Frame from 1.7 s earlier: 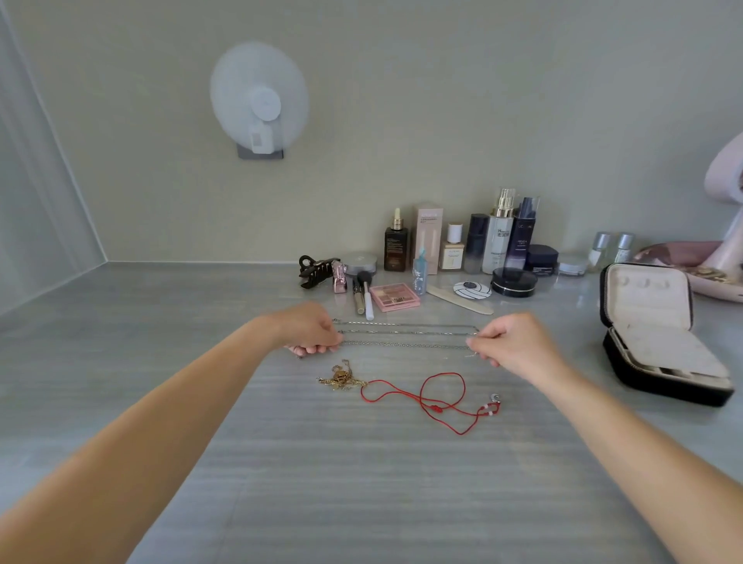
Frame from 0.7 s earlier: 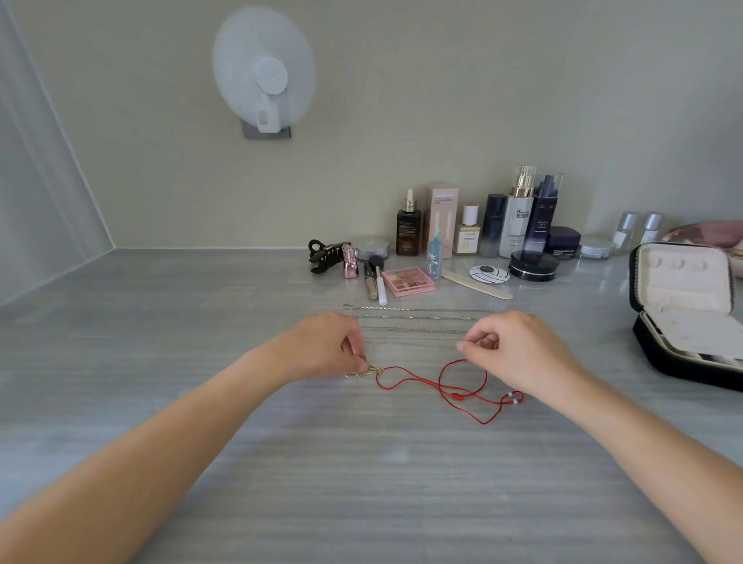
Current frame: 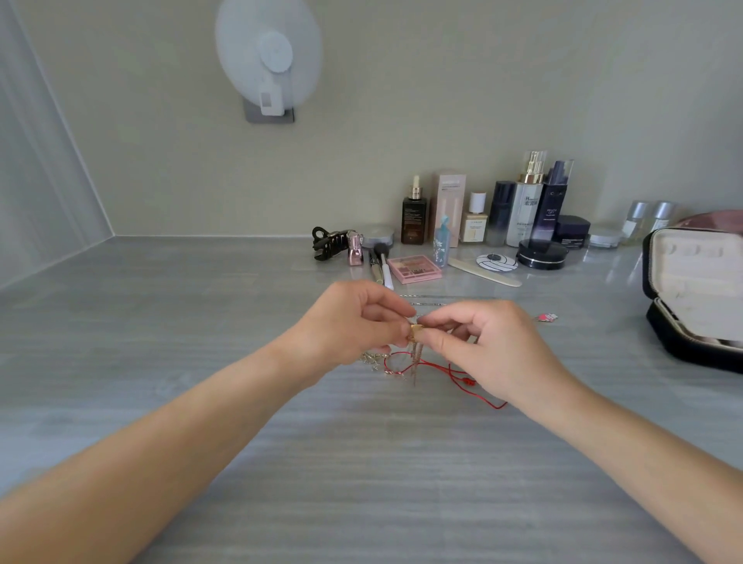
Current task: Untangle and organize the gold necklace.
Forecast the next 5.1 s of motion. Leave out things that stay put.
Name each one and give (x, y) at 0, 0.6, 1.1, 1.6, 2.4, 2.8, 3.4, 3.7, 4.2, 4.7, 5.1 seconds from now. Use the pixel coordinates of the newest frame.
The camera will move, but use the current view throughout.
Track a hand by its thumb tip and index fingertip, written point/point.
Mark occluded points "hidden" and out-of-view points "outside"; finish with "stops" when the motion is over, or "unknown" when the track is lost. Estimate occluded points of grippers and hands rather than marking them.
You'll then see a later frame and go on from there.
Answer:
gold necklace with swan pendant: (416, 341) (424, 346) (415, 333) (431, 341) (428, 357) (433, 354) (438, 300) (427, 340) (427, 335) (423, 362) (425, 358)
left hand: (410, 331)/(415, 315) (435, 327)/(433, 324) (418, 305)/(419, 312) (415, 305)/(428, 311) (437, 338)/(435, 343) (422, 316)/(429, 327) (402, 291)/(404, 309) (414, 303)/(424, 315) (397, 289)/(404, 304) (414, 310)/(419, 321) (434, 356)/(430, 355)
right hand: (412, 333)/(410, 334) (432, 314)/(429, 318) (437, 301)/(430, 321) (430, 315)/(424, 311) (429, 322)/(433, 329) (443, 316)/(441, 318) (465, 278)/(465, 285) (474, 268)/(475, 284) (464, 283)/(462, 296) (476, 276)/(474, 293) (485, 260)/(482, 275)

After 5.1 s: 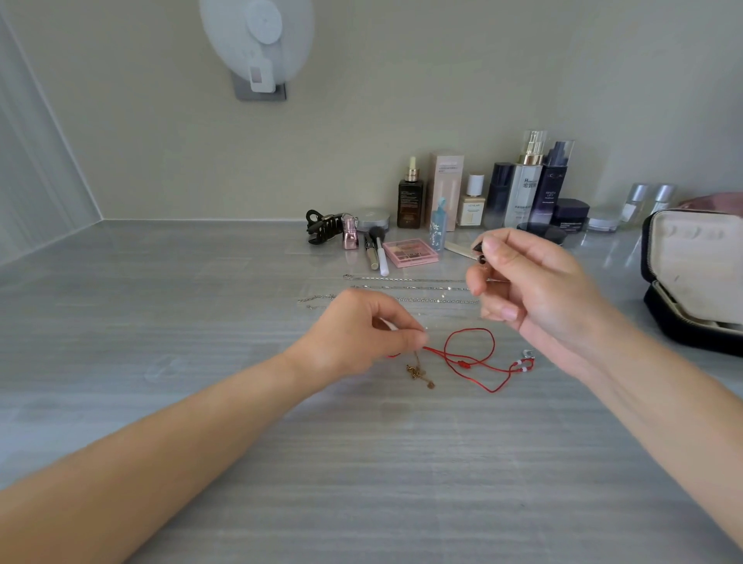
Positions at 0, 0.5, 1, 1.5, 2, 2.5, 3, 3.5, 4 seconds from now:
gold necklace with swan pendant: (420, 341) (429, 336) (422, 326) (408, 319) (406, 323) (404, 325) (420, 331) (419, 331) (420, 343)
left hand: (429, 339)/(424, 338) (429, 347)/(427, 338) (421, 311)/(429, 312) (397, 266)/(399, 287) (403, 319)/(408, 307) (399, 312)/(408, 299) (410, 324)/(421, 332) (411, 318)/(415, 333) (420, 324)/(417, 341)
right hand: (482, 239)/(479, 255) (519, 218)/(533, 238) (498, 234)/(506, 258) (469, 259)/(467, 279) (510, 234)/(508, 243) (420, 354)/(416, 340) (433, 315)/(435, 338) (425, 323)/(433, 334) (414, 331)/(420, 340)

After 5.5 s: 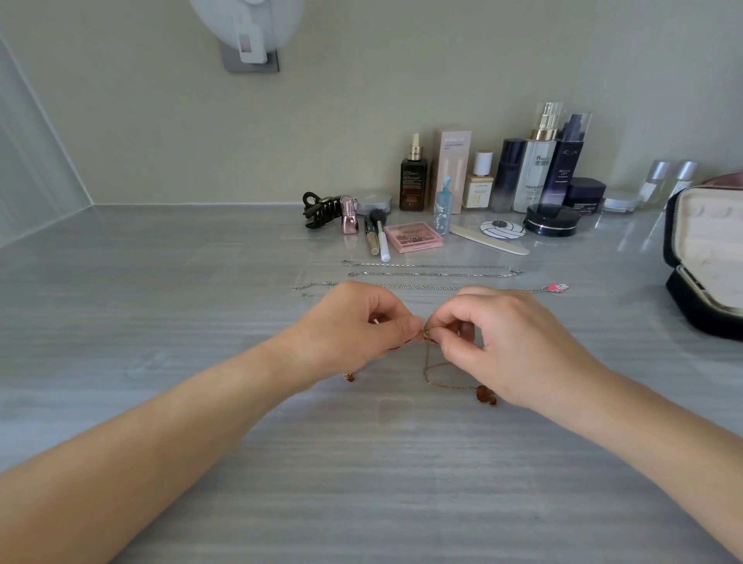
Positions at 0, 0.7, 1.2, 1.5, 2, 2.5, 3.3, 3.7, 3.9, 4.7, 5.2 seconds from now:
gold necklace with swan pendant: (426, 342) (428, 347) (439, 351) (430, 350) (429, 348) (424, 343) (428, 331) (423, 333) (425, 334) (433, 338) (424, 338)
left hand: (423, 319)/(419, 336) (428, 324)/(431, 331) (416, 310)/(424, 315) (428, 328)/(432, 333) (431, 328)/(429, 336) (416, 324)/(419, 332) (418, 321)/(421, 322) (418, 319)/(421, 320) (422, 319)/(423, 321) (429, 318)/(427, 327) (428, 318)/(423, 328)
right hand: (429, 330)/(423, 337) (431, 335)/(435, 338) (443, 322)/(454, 340) (430, 343)/(440, 347) (428, 330)/(417, 339) (441, 320)/(433, 333) (438, 323)/(435, 329) (438, 326)/(428, 320) (423, 334)/(422, 327) (431, 329)/(433, 330) (425, 333)/(426, 329)

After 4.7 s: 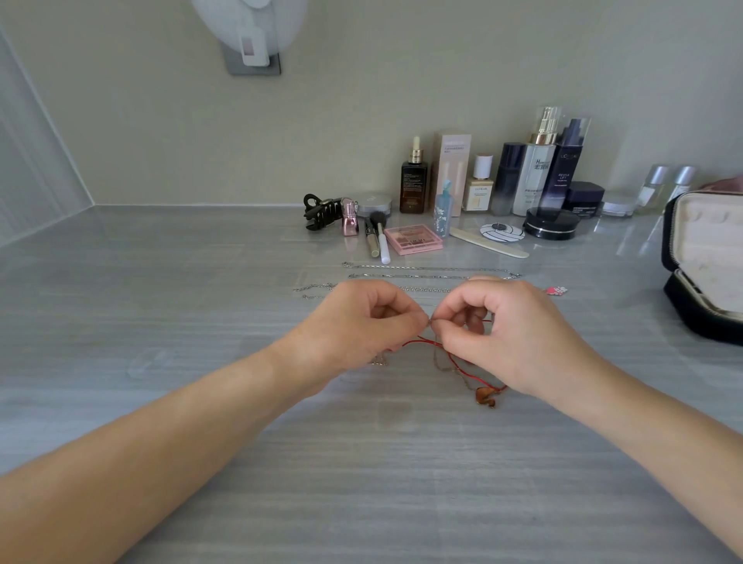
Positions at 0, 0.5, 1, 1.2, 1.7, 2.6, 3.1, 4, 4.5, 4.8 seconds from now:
left hand: (429, 319)/(427, 328) (428, 320)/(423, 330) (427, 318)/(413, 339) (425, 323)/(421, 341) (422, 335)/(422, 342) (421, 330)/(419, 341) (416, 324)/(414, 334) (425, 322)/(427, 332) (412, 319)/(412, 327) (423, 318)/(424, 328)

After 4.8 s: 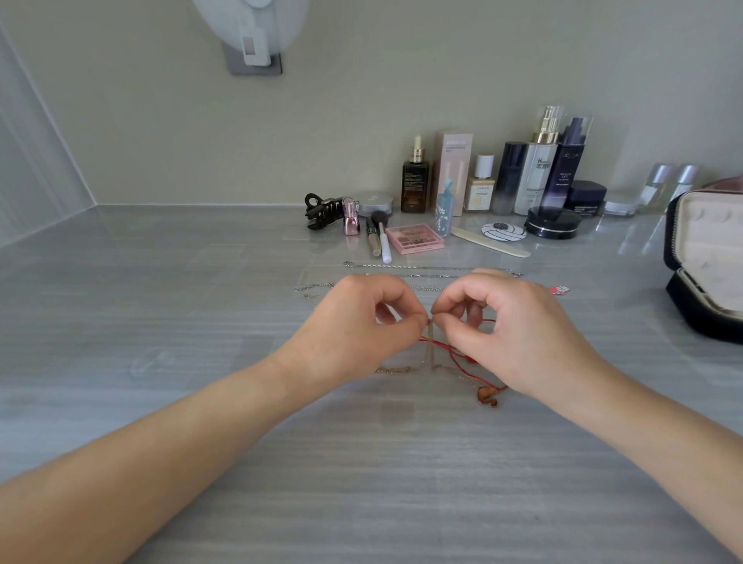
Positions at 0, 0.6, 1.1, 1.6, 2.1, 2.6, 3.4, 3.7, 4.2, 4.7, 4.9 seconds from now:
right hand: (434, 320)/(431, 321) (436, 331)/(434, 333) (435, 332)/(429, 331) (441, 333)/(437, 333) (441, 322)/(427, 318) (430, 320)/(422, 322) (428, 318)/(423, 323) (436, 324)/(435, 326) (430, 320)/(418, 325) (432, 328)/(433, 332) (440, 327)/(443, 330)

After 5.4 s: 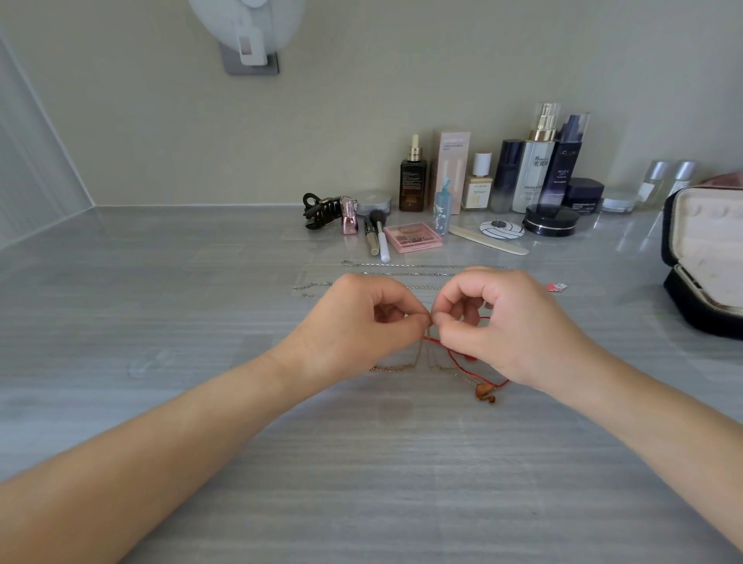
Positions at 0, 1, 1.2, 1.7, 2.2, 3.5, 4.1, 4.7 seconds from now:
gold necklace with swan pendant: (428, 336) (427, 336) (427, 338) (422, 329) (426, 331) (424, 322) (424, 318) (421, 328)
left hand: (430, 320)/(432, 331) (420, 327)/(424, 327) (422, 329)/(424, 330) (421, 315)/(422, 317) (416, 320)/(419, 321) (421, 316)/(406, 306) (409, 323)/(405, 301) (397, 301)/(401, 286)
right hand: (432, 325)/(437, 327) (432, 326)/(433, 327) (431, 330)/(432, 332) (422, 320)/(411, 321) (424, 322)/(424, 325) (443, 324)/(444, 323) (443, 311)/(461, 304) (441, 314)/(446, 313)

